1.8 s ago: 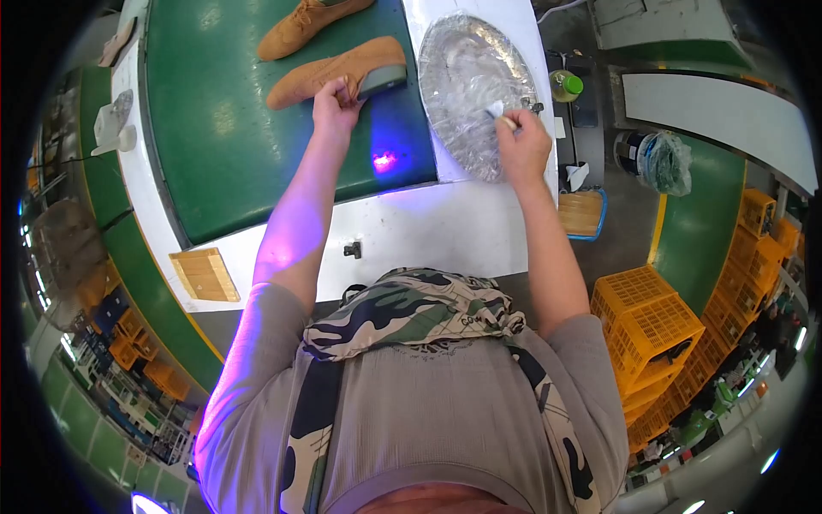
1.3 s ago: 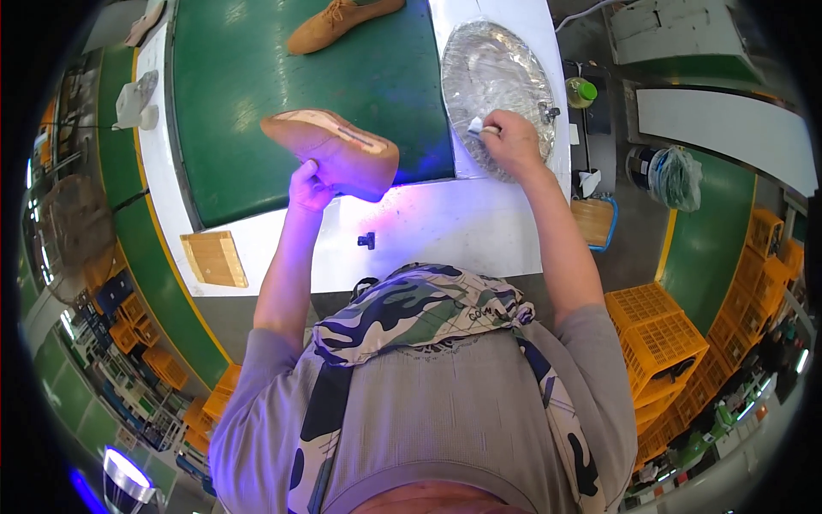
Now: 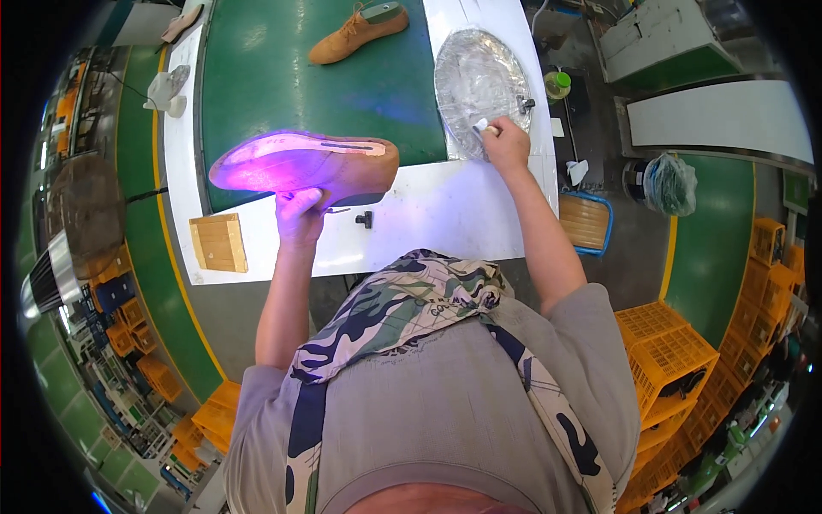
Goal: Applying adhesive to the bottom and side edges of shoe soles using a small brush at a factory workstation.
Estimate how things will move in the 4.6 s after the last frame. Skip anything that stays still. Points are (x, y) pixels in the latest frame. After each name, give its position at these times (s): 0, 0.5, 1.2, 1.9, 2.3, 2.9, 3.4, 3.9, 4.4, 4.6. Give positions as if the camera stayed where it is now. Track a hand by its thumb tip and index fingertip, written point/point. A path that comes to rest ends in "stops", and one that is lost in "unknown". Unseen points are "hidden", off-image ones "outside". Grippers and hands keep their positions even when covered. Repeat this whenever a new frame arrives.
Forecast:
tan suede shoe on a last: (308, 168) (302, 182) (301, 248) (276, 290) (278, 281) (275, 242) (288, 226) (297, 250) (288, 260) (284, 258)
small adhesive brush: (487, 127) (485, 107) (340, 97) (248, 145) (243, 176) (243, 189) (237, 161) (241, 156) (270, 202) (281, 219)
left hand: (316, 194)/(306, 163) (319, 211)/(304, 179) (294, 224)/(269, 195) (255, 273)/(221, 264) (255, 272)/(222, 259) (271, 249)/(232, 227) (299, 262)/(276, 226) (291, 270)/(294, 231) (268, 273)/(285, 231) (262, 273)/(276, 229)
right hand: (490, 130)/(493, 130) (492, 108)/(494, 106) (342, 97)/(347, 85) (247, 143)/(246, 134) (243, 172)/(241, 163) (239, 183)/(240, 172) (235, 157)/(236, 143) (239, 154)/(243, 142) (271, 198)/(272, 187) (281, 214)/(282, 201)

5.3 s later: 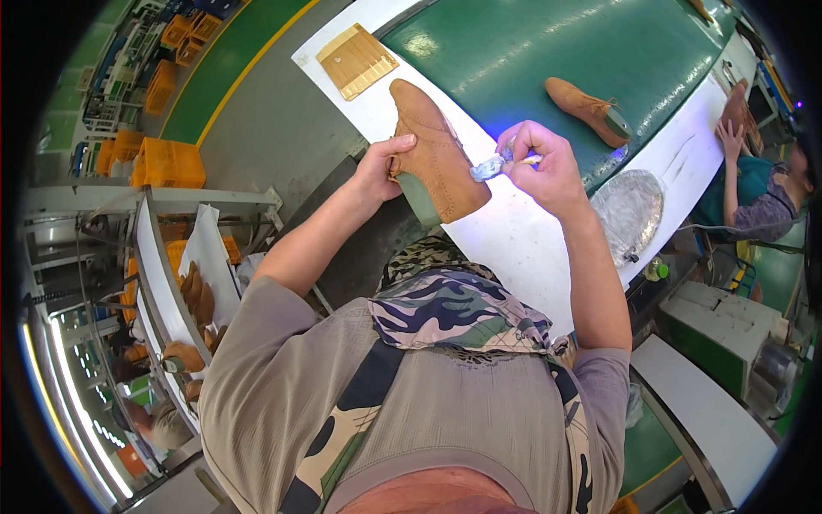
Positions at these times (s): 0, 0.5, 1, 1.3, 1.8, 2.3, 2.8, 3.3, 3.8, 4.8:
tan suede shoe on a last: (433, 157) (398, 164) (350, 157) (323, 161) (126, 251) hidden hidden hidden hidden hidden
tan suede shoe on a last: (587, 111) (587, 111) (587, 111) (587, 111) (587, 111) (587, 111) (572, 106) (562, 101) (551, 89) (533, 130)
small adhesive brush: (498, 164) (458, 153) (384, 123) (363, 126) (403, 98) (536, 131) (623, 230) (622, 190) (625, 155) (586, 117)
left hand: (414, 137)/(434, 134) (370, 152)/(396, 140) (318, 156)/(345, 133) (295, 170)/(317, 146) (111, 258)/(118, 251) (172, 179)/(168, 176) (573, 90)/(567, 116) (545, 106)/(535, 107) (569, 130)/(569, 116) (527, 141)/(551, 91)
right hand: (512, 166)/(523, 162) (475, 155)/(486, 150) (399, 124)/(406, 117) (378, 121)/(382, 112) (414, 98)/(421, 94) (531, 134)/(537, 130) (620, 229)/(622, 234) (621, 192)/(623, 195) (628, 156)/(633, 160) (590, 113)/(599, 115)

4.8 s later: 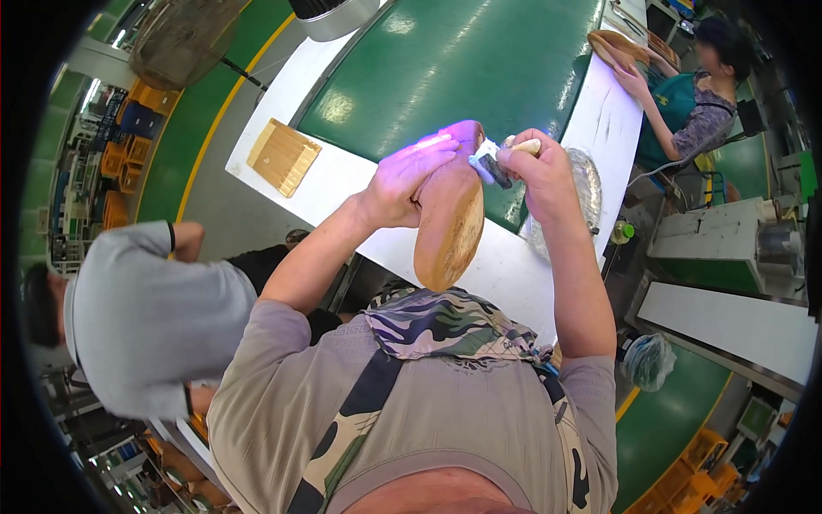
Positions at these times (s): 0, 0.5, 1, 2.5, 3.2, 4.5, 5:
tan suede shoe on a last: (448, 212) (436, 200) (427, 207) (400, 222) (408, 246) (358, 258) (368, 296)
small adhesive brush: (501, 158) (494, 154) (482, 125) (443, 208) (465, 244) (465, 226) (397, 243)
left hand: (454, 206)/(457, 152) (440, 194)/(445, 149) (420, 236)/(438, 198) (383, 201)/(413, 183) (386, 222)/(409, 209) (366, 266)/(358, 223) (359, 256)/(376, 240)
right hand: (503, 154)/(513, 150) (492, 149)/(504, 144) (483, 120)/(495, 117) (446, 210)/(460, 202) (473, 244)/(487, 233) (461, 218)/(471, 216) (390, 233)/(403, 228)

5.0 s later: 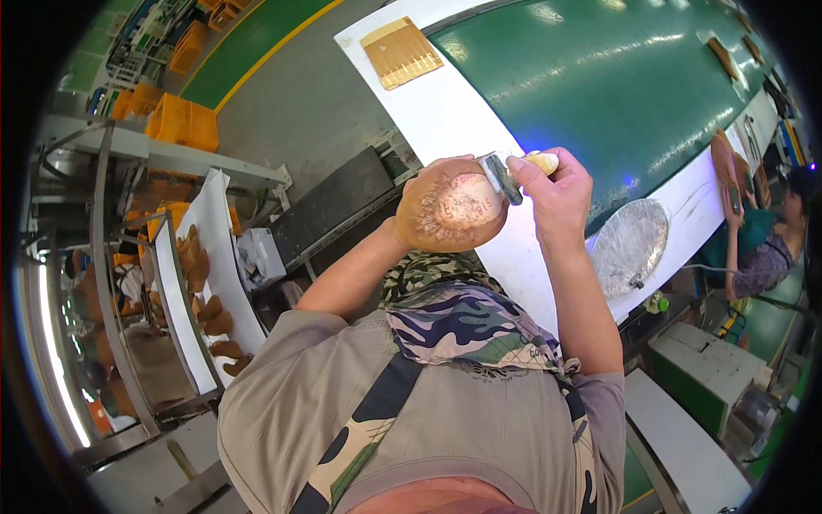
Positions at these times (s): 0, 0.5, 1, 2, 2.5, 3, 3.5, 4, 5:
tan suede shoe on a last: (452, 206) (413, 202) (296, 197) hidden hidden hidden hidden hidden hidden
small adhesive brush: (514, 172) (436, 154) (285, 175) (486, 182) (566, 237) (576, 239) (489, 173) (513, 191) (516, 195)
left hand: (450, 168)/(472, 165) (419, 204)/(407, 161) (316, 215)/(279, 185) (165, 49)/(157, 21) (383, 172)/(387, 146) (428, 204)/(427, 200) (389, 161)/(380, 167) (416, 155)/(402, 152) (387, 140)/(369, 137)
right hand: (515, 159)/(527, 163) (435, 141)/(447, 144) (283, 170)/(298, 157) (481, 172)/(490, 173) (579, 236)/(577, 238) (593, 241)/(590, 243) (505, 166)/(506, 170) (524, 186)/(523, 187) (526, 187)/(525, 187)

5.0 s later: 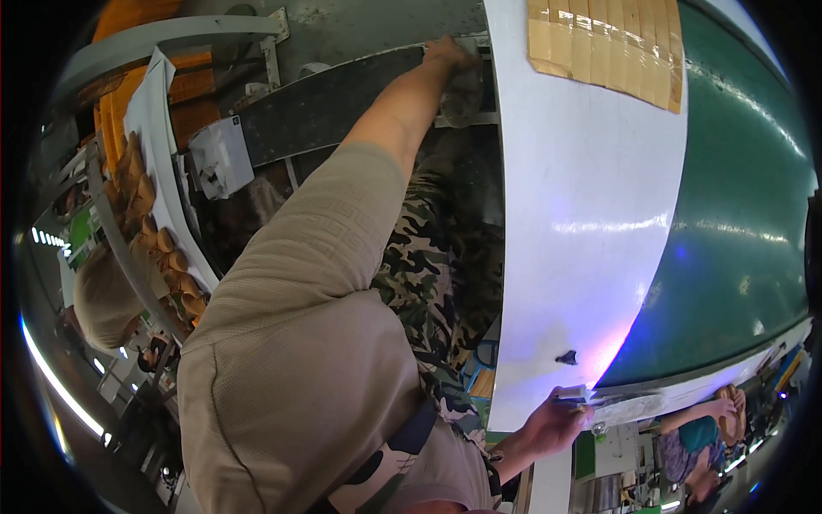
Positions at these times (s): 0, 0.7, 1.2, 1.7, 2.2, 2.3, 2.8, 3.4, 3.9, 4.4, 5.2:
small adhesive brush: (573, 397) (569, 438) (560, 470) (554, 422) (575, 398) (576, 399) (550, 413) (531, 420) (529, 424) (532, 426) (575, 410)
translucent plastic glue dispenser: (462, 87) (336, 97) (431, 33) (695, 384) (639, 439) (637, 442) (616, 445) (613, 439) (612, 444) (610, 445) (621, 451)
left hand: (435, 41)/(405, 20) (370, 42)/(342, 19) outside (733, 358)/(750, 305) (664, 417)/(683, 387) (658, 420)/(680, 389) (636, 422)/(670, 395) (631, 411)/(665, 389) (628, 412)/(665, 392) (627, 412)/(667, 388) (623, 351)/(624, 341)
right hand: (586, 409)/(587, 400) (575, 456)/(575, 451) (568, 475)/(567, 471) (559, 427)/(561, 420) (581, 399)/(580, 399) (582, 400)/(580, 400) (555, 416)/(559, 411) (536, 425)/(545, 416) (533, 428)/(540, 421) (537, 429)/(541, 425) (580, 411)/(579, 409)

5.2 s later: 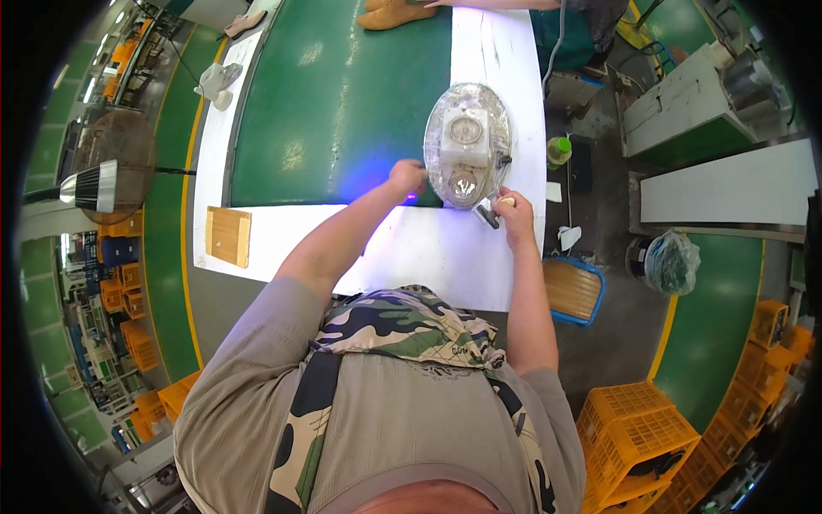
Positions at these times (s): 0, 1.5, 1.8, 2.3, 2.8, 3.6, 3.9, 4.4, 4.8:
small adhesive brush: (495, 209) (494, 224) (484, 226) (484, 219) (487, 206) (488, 204) (487, 204) (498, 223) (499, 228)
translucent plastic glue dispenser: (465, 152) (465, 152) (465, 152) (464, 145) (481, 144) (478, 133) (481, 129) (484, 136) (485, 136)
left hand: (428, 171)/(428, 170) (370, 283)/(373, 287) (367, 283)/(366, 276) (433, 152)/(430, 106) (466, 147)/(488, 96) (463, 132)/(484, 82) (464, 127)/(484, 78) (466, 134)/(487, 86) (465, 135)/(486, 86)
right hand: (494, 203)/(496, 203) (507, 218)/(505, 222) (488, 219)/(492, 220) (485, 215)/(493, 211) (490, 207)/(494, 202) (490, 208)/(494, 203) (491, 208)/(494, 204) (502, 224)/(508, 223) (505, 229)/(510, 227)

